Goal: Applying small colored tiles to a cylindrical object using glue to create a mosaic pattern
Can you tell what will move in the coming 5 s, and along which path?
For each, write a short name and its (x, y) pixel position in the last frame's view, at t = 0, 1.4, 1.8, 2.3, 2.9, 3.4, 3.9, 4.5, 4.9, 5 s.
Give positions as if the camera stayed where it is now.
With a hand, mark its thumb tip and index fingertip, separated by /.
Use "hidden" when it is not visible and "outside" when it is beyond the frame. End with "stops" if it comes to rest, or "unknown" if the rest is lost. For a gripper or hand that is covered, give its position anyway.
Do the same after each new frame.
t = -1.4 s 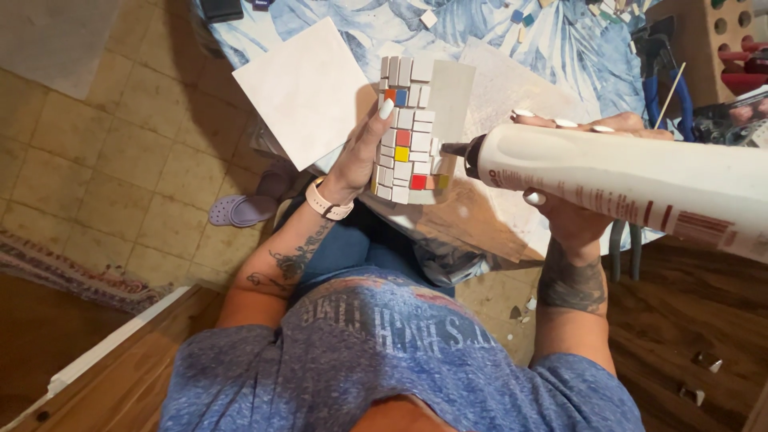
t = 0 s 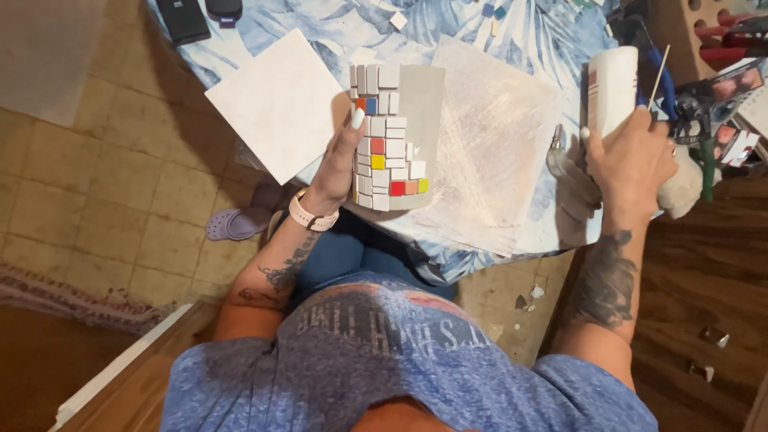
small white rectangular mosaic tile: hidden (488, 43) (493, 79) (421, 159) (419, 152) stops
right hand: (589, 131)/(636, 117) (494, 34)/(505, 30) (489, 69)/(499, 64) (430, 163)/(437, 149) (445, 163)/(449, 134) (436, 211)/(420, 152) (429, 211)/(416, 148) (425, 210)/(415, 147) stops

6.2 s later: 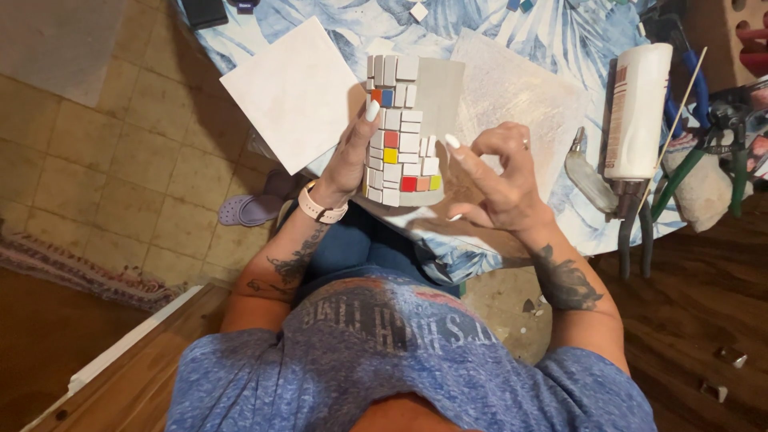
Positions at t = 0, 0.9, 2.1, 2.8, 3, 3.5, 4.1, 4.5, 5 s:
right hand: (449, 218)/(452, 144) (431, 213)/(429, 147) (453, 218)/(454, 141) (463, 135)/(450, 129) (458, 136)/(446, 133) (456, 137)/(445, 133) (454, 138)/(444, 134) (454, 138)/(445, 134) (464, 146)/(455, 139)

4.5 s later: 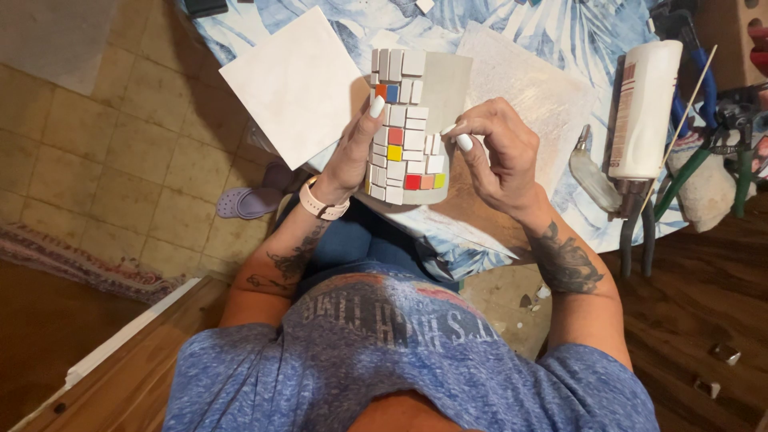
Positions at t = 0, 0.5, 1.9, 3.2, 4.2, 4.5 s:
right hand: (461, 137)/(451, 132) (471, 145)/(461, 137) (470, 145)/(456, 137) (465, 144)/(454, 136) (503, 210)/(492, 197) (487, 226)/(480, 228)

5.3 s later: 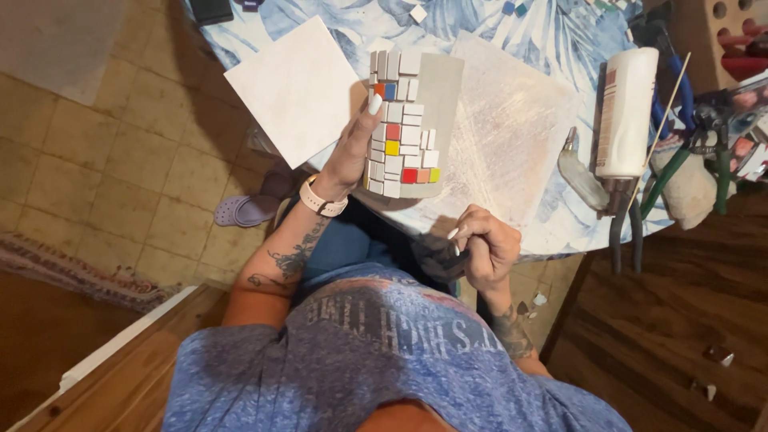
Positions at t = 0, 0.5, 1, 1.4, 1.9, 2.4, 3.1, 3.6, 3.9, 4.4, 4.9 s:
white glue bottle with brown nozzle: (626, 126) (626, 126) (624, 114) (693, 122) (570, 309) (549, 288) (542, 289) (541, 295) (545, 291) (540, 291) (562, 182)
right hand: (468, 228)/(455, 241) (485, 227)/(479, 220) (605, 116)/(662, 104) (642, 127)/(686, 116) (495, 269)/(527, 253) (510, 315)/(585, 260) (511, 310)/(567, 258) (507, 326)/(573, 269) (511, 313)/(573, 262) (512, 309)/(573, 264) (594, 209)/(574, 153)

